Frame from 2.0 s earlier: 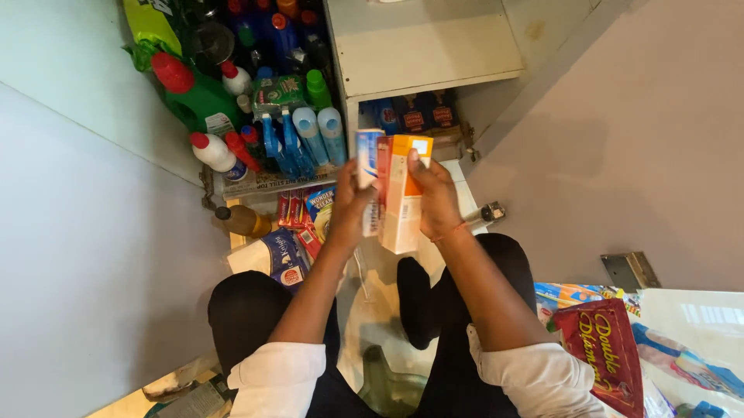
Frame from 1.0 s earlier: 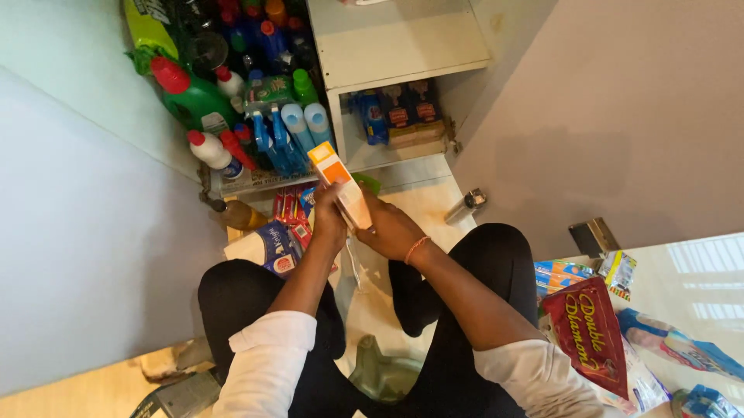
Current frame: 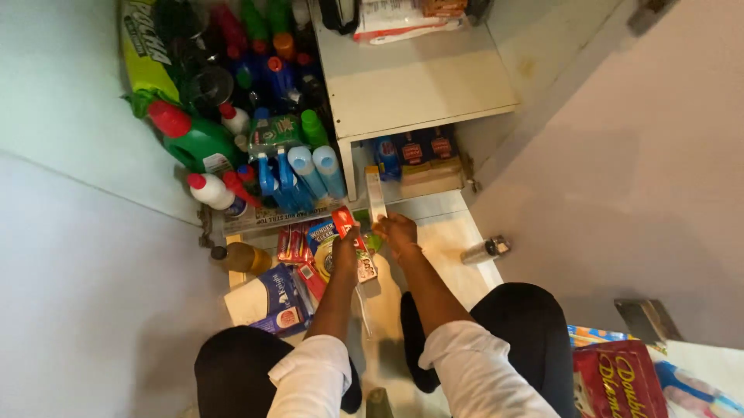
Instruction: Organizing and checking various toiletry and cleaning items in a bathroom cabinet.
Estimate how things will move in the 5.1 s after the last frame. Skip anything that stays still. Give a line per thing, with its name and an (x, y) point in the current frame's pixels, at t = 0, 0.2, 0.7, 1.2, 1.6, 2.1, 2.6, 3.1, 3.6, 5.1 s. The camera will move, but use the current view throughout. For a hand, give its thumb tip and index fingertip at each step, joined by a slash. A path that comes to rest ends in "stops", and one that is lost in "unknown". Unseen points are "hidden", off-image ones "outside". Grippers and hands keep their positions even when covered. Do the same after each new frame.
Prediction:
orange and white carton: (375, 195) (369, 166) (365, 151) (372, 155) stops
white and blue Sensodyne toothpaste box: hidden hidden hidden hidden hidden (333, 194) (330, 204) (333, 208) (334, 206) (381, 183)
red toothpaste box: (355, 244) (358, 241) (364, 250) (357, 238) (351, 195) (374, 194) (379, 175) (359, 179) (352, 185) (323, 211)
left hand: (356, 225)/(359, 226) (359, 222)/(363, 223) (364, 230)/(367, 233) (345, 224)/(347, 222) (340, 178)/(337, 176) (316, 187)/(324, 173) (329, 198)/(323, 186) (346, 194)/(337, 175) (348, 192)/(317, 168) (346, 191)/(327, 177)
right hand: (380, 217)/(381, 214) (376, 207)/(374, 202) (367, 200)/(369, 191) (384, 201)/(380, 198) (373, 221)/(368, 199) (400, 221)/(375, 201) (384, 215)/(376, 177) (362, 232)/(375, 179) (352, 236)/(369, 183) (383, 196)/(377, 182)

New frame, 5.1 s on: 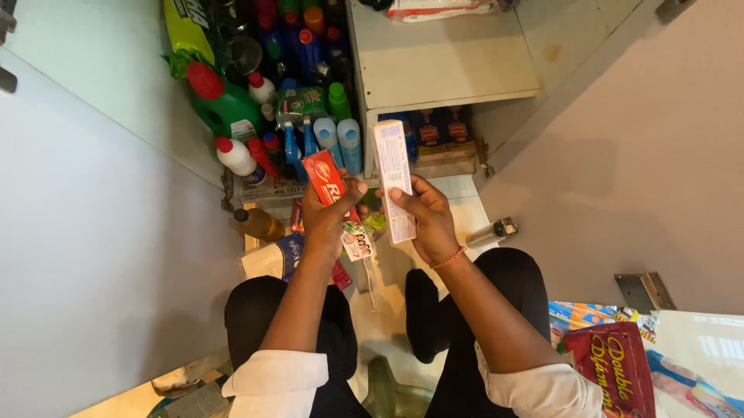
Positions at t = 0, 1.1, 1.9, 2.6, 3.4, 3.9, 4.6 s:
white and blue Sensodyne toothpaste box: (395, 181) (417, 184) (429, 198) (429, 199) (432, 206) (440, 222) (444, 228)
red toothpaste box: (337, 204) (341, 214) (374, 238) (375, 238) (381, 242) (387, 243) (390, 245)
left hand: (361, 187)/(344, 173) (371, 206)/(351, 177) (406, 246)/(397, 212) (406, 246)/(395, 210) (408, 264)/(406, 219) (399, 287)/(410, 227) (399, 298)/(408, 250)
right hand: (396, 193)/(391, 181) (444, 167)/(457, 140) (436, 168)/(447, 151) (436, 169)/(447, 151) (436, 170)/(445, 154) (447, 178)/(459, 166) (448, 186)/(463, 170)

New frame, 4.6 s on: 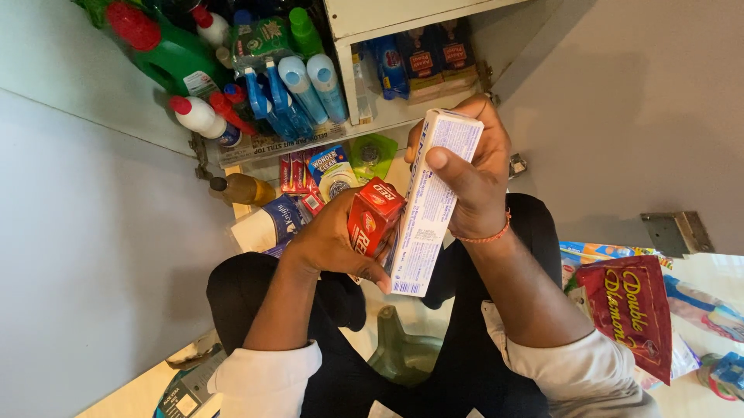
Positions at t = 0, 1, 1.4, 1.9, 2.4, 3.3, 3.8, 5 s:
white and blue Sensodyne toothpaste box: (434, 202) (432, 211) hidden hidden (302, 187) (329, 244) (387, 250) (389, 209)
red toothpaste box: (371, 224) (370, 221) (371, 216) (361, 205) (278, 152) (290, 171) (338, 198) (366, 201)
left hand: (386, 288)/(395, 226) (387, 280)/(399, 215) (390, 269)/(400, 208) (387, 213)/(381, 167) (305, 159)/(274, 126) (318, 158)/(280, 131) (353, 186)/(340, 171) (367, 191)/(357, 183)
right hand: (434, 151)/(455, 124) (431, 145)/(448, 122) (431, 138)/(446, 117) (435, 115)/(447, 93) (402, 168)/(406, 135) (388, 192)/(398, 170) (401, 232)/(413, 212) (392, 220)/(405, 214)

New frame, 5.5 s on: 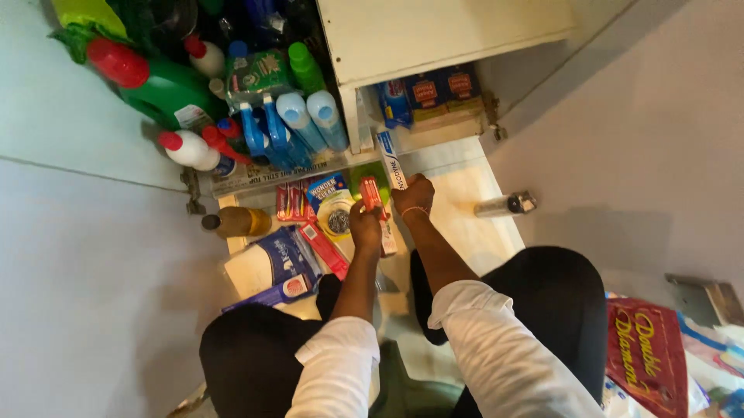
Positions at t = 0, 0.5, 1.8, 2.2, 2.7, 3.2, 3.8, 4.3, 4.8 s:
white and blue Sensodyne toothpaste box: (391, 161) (385, 136) (339, 167) stops
red toothpaste box: (377, 212) (378, 217) (369, 181) (373, 209) (362, 217) (358, 223) (367, 223) (374, 228) (374, 217)
left hand: (380, 204)/(370, 200) (381, 210)/(370, 203) (360, 175)/(349, 153) (395, 208)/(352, 170) (360, 222)/(334, 199) (364, 257)/(329, 228) (373, 260)/(339, 231) (377, 270)/(348, 237) (370, 260)/(337, 231)
right hand: (393, 189)/(405, 185) (391, 176)/(399, 167) (393, 147)/(395, 150) (381, 238)/(370, 203) (363, 255)/(350, 217) (354, 242)/(350, 209) (359, 226)/(352, 188) (363, 219)/(359, 184) (364, 223)/(353, 189)

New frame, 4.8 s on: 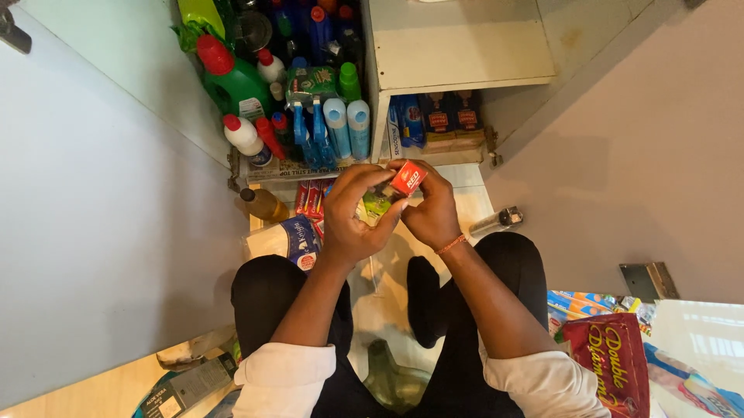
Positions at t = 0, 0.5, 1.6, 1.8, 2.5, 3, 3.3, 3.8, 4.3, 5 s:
red toothpaste box: (407, 181) (390, 188) (399, 180) (398, 178) (393, 181) (408, 180) (420, 169) (431, 164) (415, 176) (415, 178)
left hand: (405, 202)/(388, 173) (400, 203)/(392, 170) (378, 180)/(372, 170) (371, 183)/(368, 174) (335, 173)/(335, 176) (360, 186)/(360, 148) (381, 186)/(389, 172) (390, 200)/(383, 165) (380, 206)/(397, 185) (403, 211)/(394, 166)
right hand: (392, 198)/(391, 166) (396, 203)/(389, 173) (404, 195)/(400, 169) (411, 194)/(405, 164) (391, 208)/(388, 177) (404, 183)/(405, 154) (430, 160)/(422, 149) (464, 148)/(451, 137) (442, 157)/(440, 156) (455, 162)/(451, 146)

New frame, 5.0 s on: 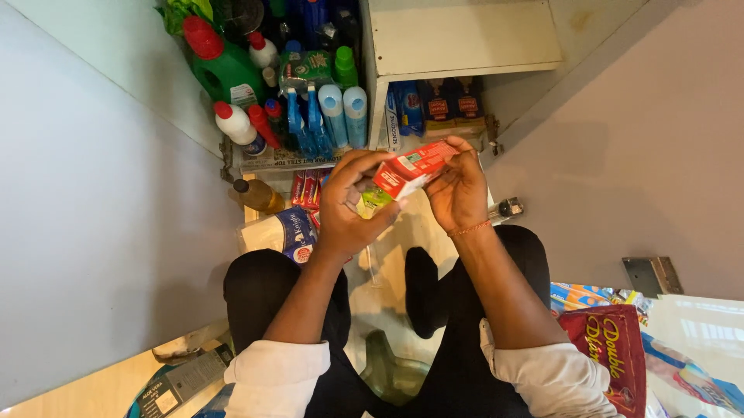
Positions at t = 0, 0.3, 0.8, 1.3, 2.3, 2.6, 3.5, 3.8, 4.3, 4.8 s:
red toothpaste box: (415, 168) (408, 178) (427, 172) (430, 161) (408, 152) (409, 153) (344, 162) (365, 194) (404, 201) (387, 179)
left hand: (403, 203)/(394, 156) (390, 211)/(403, 169) (392, 220)/(410, 165) (383, 204)/(392, 169) (358, 185)/(347, 142) (360, 180)/(345, 141) (306, 159)/(287, 129) (349, 166)/(339, 142) (395, 215)/(400, 199) (387, 206)/(386, 185)
right hand: (456, 152)/(452, 135) (432, 169)/(427, 142) (451, 157)/(465, 122) (453, 154)/(481, 111) (458, 148)/(469, 122) (457, 148)/(469, 123) (406, 182)/(413, 160) (361, 248)/(365, 205) (399, 226)/(396, 224) (394, 195)/(388, 183)

